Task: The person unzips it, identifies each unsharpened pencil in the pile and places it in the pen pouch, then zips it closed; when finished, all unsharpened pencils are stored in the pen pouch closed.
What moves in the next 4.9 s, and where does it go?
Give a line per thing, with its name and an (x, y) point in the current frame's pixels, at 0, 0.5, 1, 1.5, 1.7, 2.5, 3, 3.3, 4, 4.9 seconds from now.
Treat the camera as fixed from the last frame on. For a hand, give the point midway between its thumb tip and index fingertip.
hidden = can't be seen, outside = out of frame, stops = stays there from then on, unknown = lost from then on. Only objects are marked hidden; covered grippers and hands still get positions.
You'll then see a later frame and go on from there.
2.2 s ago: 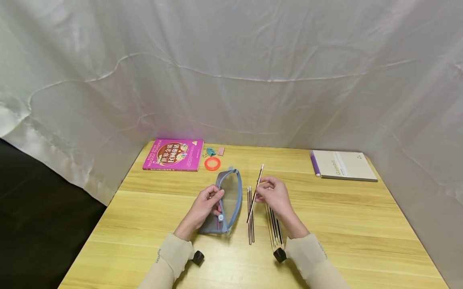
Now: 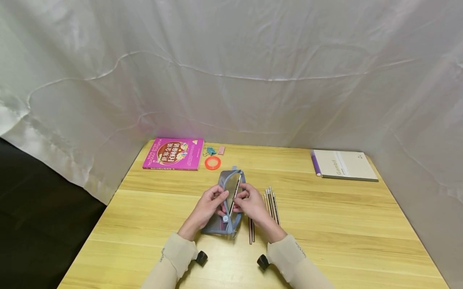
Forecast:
dark striped pencil: (253, 223) (253, 223) (253, 223) (253, 223) (252, 216) (253, 216) (257, 209) (255, 200) (245, 195) (238, 199)
right hand: (237, 192) (238, 192) (254, 194) (253, 200) (252, 201) (253, 204) (258, 192) (258, 183) (249, 182) (239, 190)

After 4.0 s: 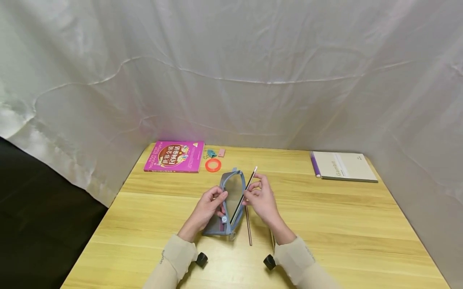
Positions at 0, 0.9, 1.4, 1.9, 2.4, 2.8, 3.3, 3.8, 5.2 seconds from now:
dark striped pencil: (244, 195) (237, 199) (236, 201) (235, 203) hidden hidden hidden hidden hidden
red striped pencil: (247, 218) (247, 218) (247, 218) (247, 218) (247, 218) (247, 218) (247, 218) (247, 218) (254, 209)
right hand: (249, 183) (239, 191) (239, 192) (239, 193) (240, 195) (242, 193) (252, 194) (248, 204) (256, 195)

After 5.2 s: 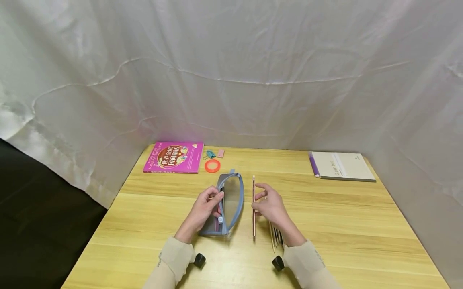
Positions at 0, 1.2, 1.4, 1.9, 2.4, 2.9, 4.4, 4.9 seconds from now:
red striped pencil: (254, 209) (248, 200) (247, 199) (242, 201) (236, 202) (230, 203) (235, 206) (234, 206)
right hand: (255, 195) (252, 188) (251, 188) (245, 192) (238, 197) (231, 202) stops

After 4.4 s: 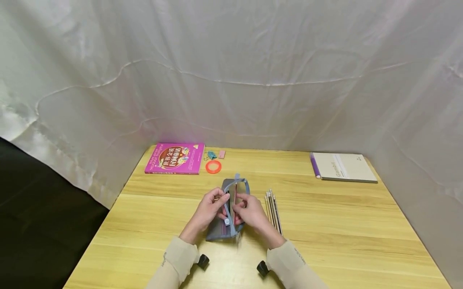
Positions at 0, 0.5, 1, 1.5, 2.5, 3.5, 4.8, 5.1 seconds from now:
blue mesh pen pouch: (229, 210) (229, 211) (229, 210) (229, 210) (229, 209) (229, 208) (234, 207) (238, 202)
left hand: (229, 198) (229, 198) (229, 198) (230, 197) (229, 197) (229, 197) (237, 222) (239, 227)
right hand: (235, 200) (233, 201) (236, 203) (235, 202) (239, 202) (248, 205) (246, 199) (251, 196)

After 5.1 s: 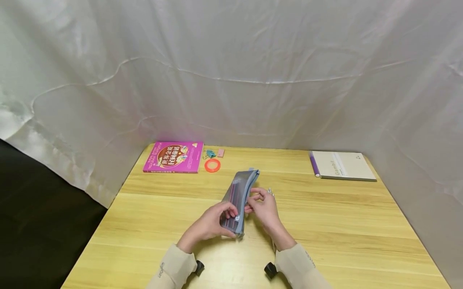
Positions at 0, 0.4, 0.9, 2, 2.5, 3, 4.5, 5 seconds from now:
blue mesh pen pouch: (237, 201) (240, 199) (242, 194) (244, 190) (245, 190) (246, 190) (242, 191) (240, 191)
left hand: (238, 226) (239, 222) (237, 215) (232, 211) (232, 211) (233, 213) (224, 213) (218, 212)
right hand: (250, 195) (252, 194) (255, 193) (246, 204) (235, 219) (238, 212) (241, 209) (245, 206)

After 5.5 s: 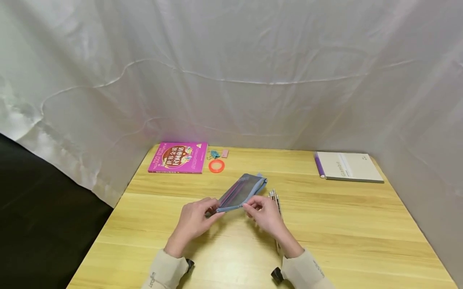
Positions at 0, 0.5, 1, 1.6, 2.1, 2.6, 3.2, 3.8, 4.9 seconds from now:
blue mesh pen pouch: (242, 193) (243, 194) (226, 197) (227, 198) (228, 197) (227, 200) stops
left hand: (223, 213) (223, 210) (196, 208) (196, 208) (198, 207) (198, 204) (196, 198) (195, 196) (199, 205)
right hand: (245, 208) (247, 208) (264, 197) (264, 197) (264, 197) (263, 200) (258, 199) (256, 202) (254, 209)

